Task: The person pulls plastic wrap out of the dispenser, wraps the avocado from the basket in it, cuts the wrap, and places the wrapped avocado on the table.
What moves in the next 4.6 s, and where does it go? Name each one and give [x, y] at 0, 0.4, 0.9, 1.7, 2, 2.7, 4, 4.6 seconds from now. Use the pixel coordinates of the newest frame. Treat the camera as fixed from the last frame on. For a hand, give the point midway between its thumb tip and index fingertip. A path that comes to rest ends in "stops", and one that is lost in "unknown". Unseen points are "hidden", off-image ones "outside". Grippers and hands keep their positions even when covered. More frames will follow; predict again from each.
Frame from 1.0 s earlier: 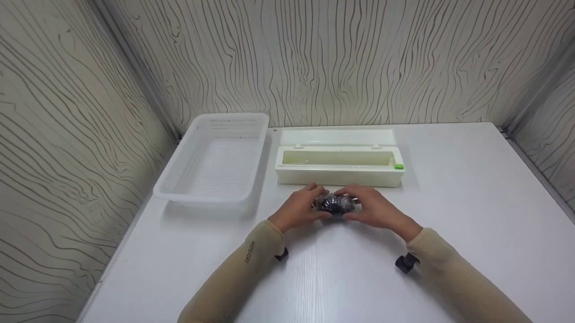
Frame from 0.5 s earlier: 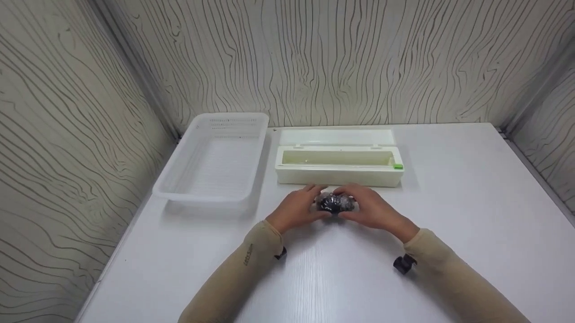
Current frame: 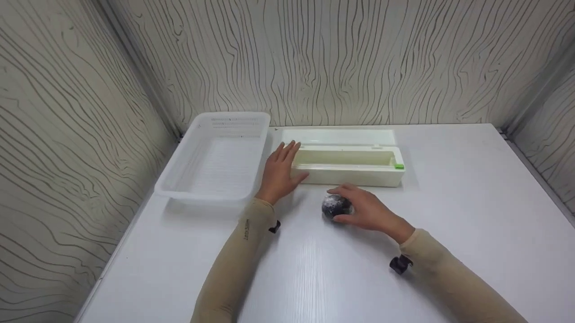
plastic-wrapped dark avocado: [337, 207] [334, 210] [334, 210] [358, 184] [385, 162] [431, 148] [450, 167] [449, 169]
right hand: [337, 213] [333, 219] [334, 218] [356, 191] [384, 168] [431, 151] [451, 173] [451, 176]

